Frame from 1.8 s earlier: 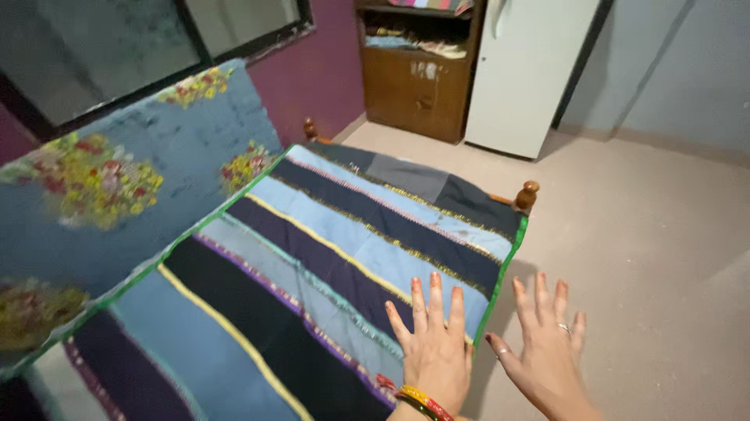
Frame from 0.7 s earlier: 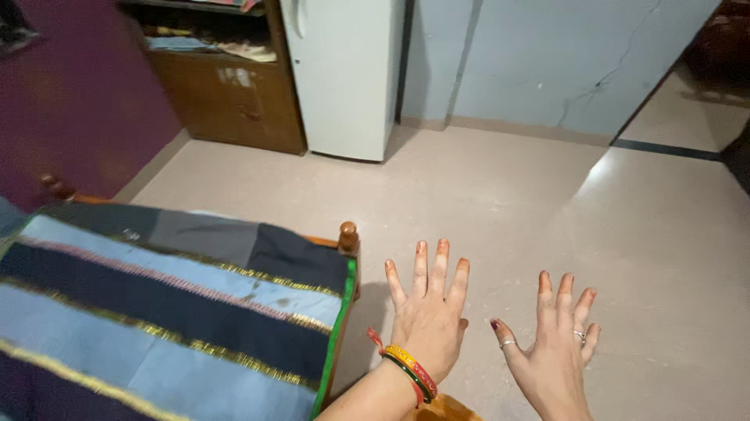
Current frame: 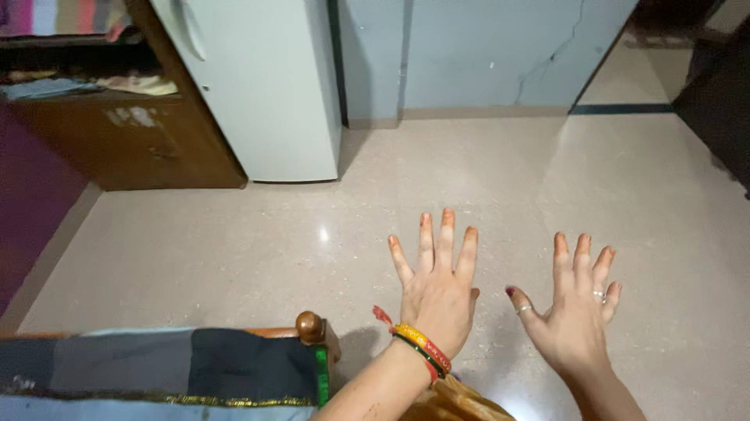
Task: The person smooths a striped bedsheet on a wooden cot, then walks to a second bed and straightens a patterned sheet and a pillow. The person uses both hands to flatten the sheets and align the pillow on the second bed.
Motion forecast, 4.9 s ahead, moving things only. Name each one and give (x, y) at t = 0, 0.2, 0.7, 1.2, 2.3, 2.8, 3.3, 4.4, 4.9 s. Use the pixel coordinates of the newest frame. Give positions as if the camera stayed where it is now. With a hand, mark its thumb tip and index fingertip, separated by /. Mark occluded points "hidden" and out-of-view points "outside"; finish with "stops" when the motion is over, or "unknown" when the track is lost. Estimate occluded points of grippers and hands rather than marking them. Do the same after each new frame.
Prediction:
left hand: (473, 294)/(471, 229) (507, 241)/(511, 183) (573, 142)/(581, 92) (594, 59)/(603, 17) outside outside outside outside outside
right hand: (508, 292)/(564, 238) (532, 238)/(589, 191) (592, 146)/(644, 100) (630, 79)/(682, 41) (743, 5)/outside outside outside outside outside

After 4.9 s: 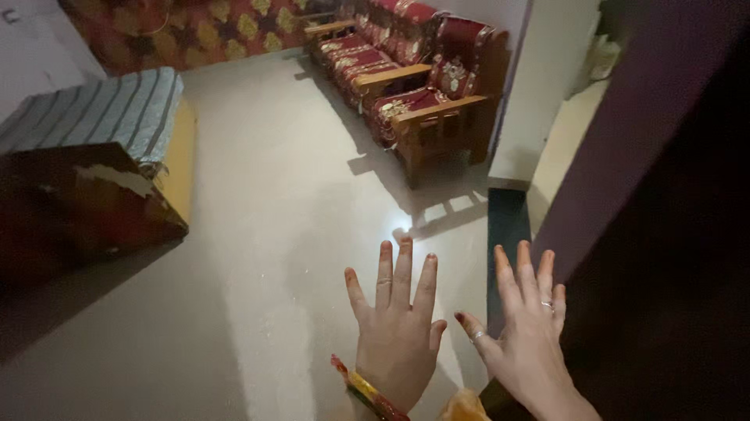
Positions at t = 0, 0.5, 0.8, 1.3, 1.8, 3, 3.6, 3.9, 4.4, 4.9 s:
grey floral bedsheet with brown stripes: (100, 115) (100, 115) (100, 115) (100, 115) (100, 115) (100, 115) (100, 115) (100, 115) (103, 145) (103, 138)
left hand: (447, 326)/(427, 257) (429, 226)/(413, 176) (405, 174)/(392, 132) (367, 122)/(354, 90) (316, 94)/(296, 74) (220, 65)/(203, 54) (182, 95)/(167, 90) (162, 133)/(152, 135) (148, 174)/(145, 184) (121, 149)/(122, 152)
right hand: (458, 318)/(500, 247) (437, 217)/(458, 168) (414, 160)/(435, 118) (375, 117)/(387, 86) (321, 94)/(317, 65) (221, 68)/(209, 49) (181, 90)/(169, 74) (158, 115)/(150, 104) (163, 158)/(170, 162) (143, 146)/(139, 148)

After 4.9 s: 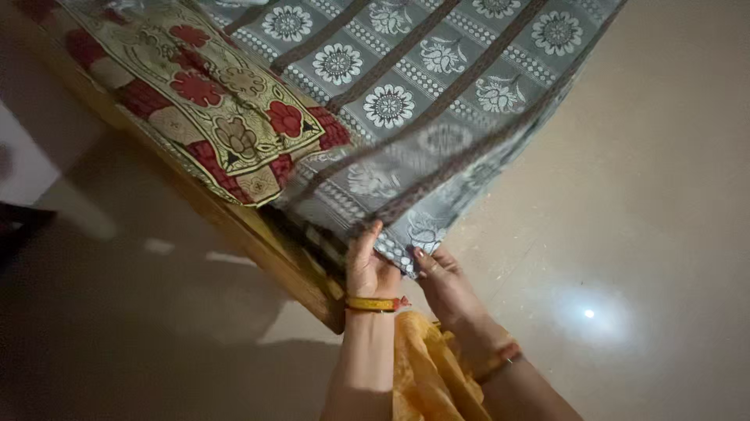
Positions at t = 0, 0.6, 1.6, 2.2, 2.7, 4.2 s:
grey floral bedsheet with brown stripes: (398, 76) (407, 94) (414, 87) outside stops
red and beige floral pillow with yellow dotted back: (197, 94) (197, 94) (197, 94) (197, 94) (197, 94) (189, 66)
left hand: (371, 231)/(373, 222) (395, 324)/(366, 301) (404, 296)/(402, 284) (464, 299)/(400, 253) (356, 334)/(261, 261) (110, 67)/(143, 58)
right hand: (424, 258)/(414, 247) (418, 310)/(417, 319) (410, 281)/(400, 286) (473, 268)/(499, 237) (403, 256)/(431, 198) (183, 140)/(199, 131)

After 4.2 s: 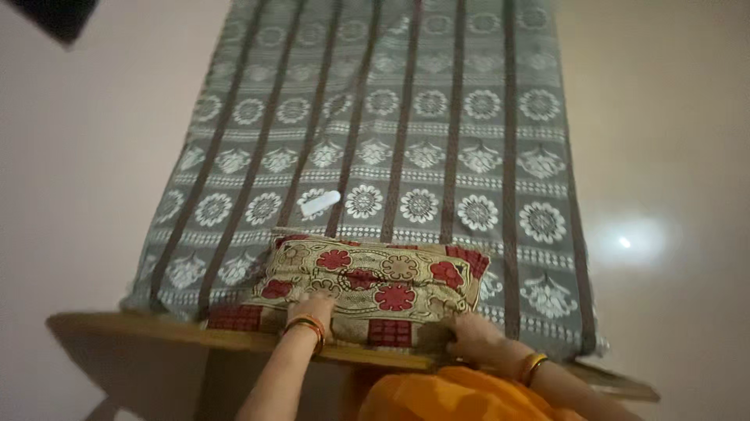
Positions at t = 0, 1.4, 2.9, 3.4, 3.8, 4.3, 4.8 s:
red and beige floral pillow with yellow dotted back: (361, 287) (448, 314) (452, 262) (450, 261) (452, 267) (447, 262) (448, 312)
left hand: (322, 327)/(331, 304) (350, 286)/(338, 296) (443, 213)/(436, 204) (436, 223)/(428, 199) (384, 257)/(359, 237) (365, 266)/(333, 271) (312, 249)/(327, 257)
right hand: (450, 346)/(441, 331) (564, 330)/(575, 327) (442, 224)/(444, 210) (446, 228)/(446, 208) (497, 262)/(526, 243) (533, 272)/(535, 286) (563, 260)/(556, 262)

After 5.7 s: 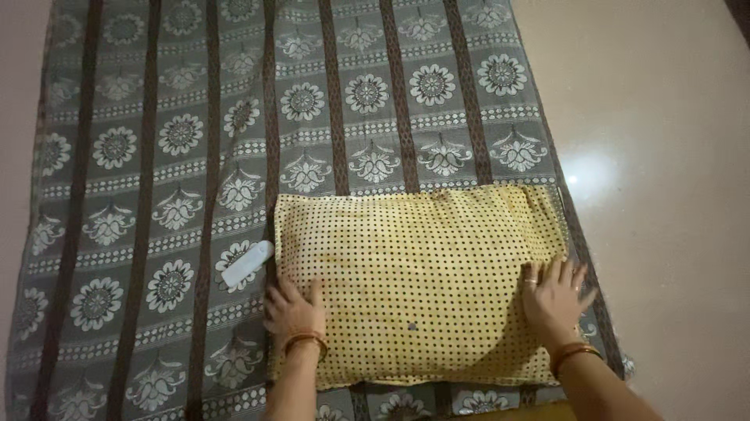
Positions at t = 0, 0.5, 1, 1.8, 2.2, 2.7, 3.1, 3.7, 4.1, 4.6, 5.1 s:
red and beige floral pillow with yellow dotted back: (422, 287) (417, 285) (415, 285) (482, 368) (430, 299) (424, 297) (456, 351) (455, 356) (455, 370) (463, 359) (463, 359)
left hand: (324, 275)/(288, 259) (347, 262)/(321, 243) (312, 326)/(303, 342) (202, 357)/(229, 331) (318, 357)/(277, 349) (318, 342)/(285, 339) (322, 407)/(287, 384) outside/(347, 411) outside/(362, 401) outside outside/(156, 377)
right hand: (518, 259)/(543, 244) (485, 256)/(506, 232) (521, 308)/(551, 309) (564, 342)/(566, 329) (545, 339)/(572, 321) (547, 317)/(562, 334) (596, 386)/(626, 397) outside/(543, 388) outside/(570, 401) outside/(454, 381) outside/(190, 367)

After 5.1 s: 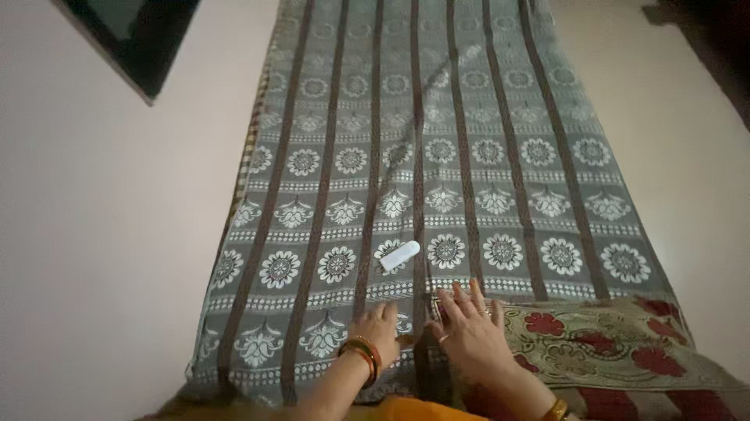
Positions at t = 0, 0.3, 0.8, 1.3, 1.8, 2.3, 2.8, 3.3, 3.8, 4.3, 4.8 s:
grey floral bedsheet with brown stripes: (422, 161) (422, 161) (422, 161) (416, 155) (416, 157) (399, 161) (400, 165) (402, 164) (398, 166) (385, 151) (402, 159)
left hand: (409, 340)/(392, 303) (397, 311)/(393, 290) (412, 264)/(406, 264) (391, 192)/(383, 176) (379, 134)/(367, 125) (323, 147)/(317, 148) (288, 174)/(281, 176) (270, 157)/(255, 157) (258, 154)/(250, 150) (328, 180)/(317, 163) (298, 182)/(283, 166)
right hand: (433, 325)/(443, 286) (419, 317)/(434, 285) (427, 288)/(440, 267) (421, 211)/(428, 195) (420, 209)/(428, 194) (419, 207)/(428, 192) (420, 205)/(427, 190) (421, 205)/(429, 190) (413, 205)/(429, 191) (307, 247)/(301, 228) (525, 197)/(552, 197)

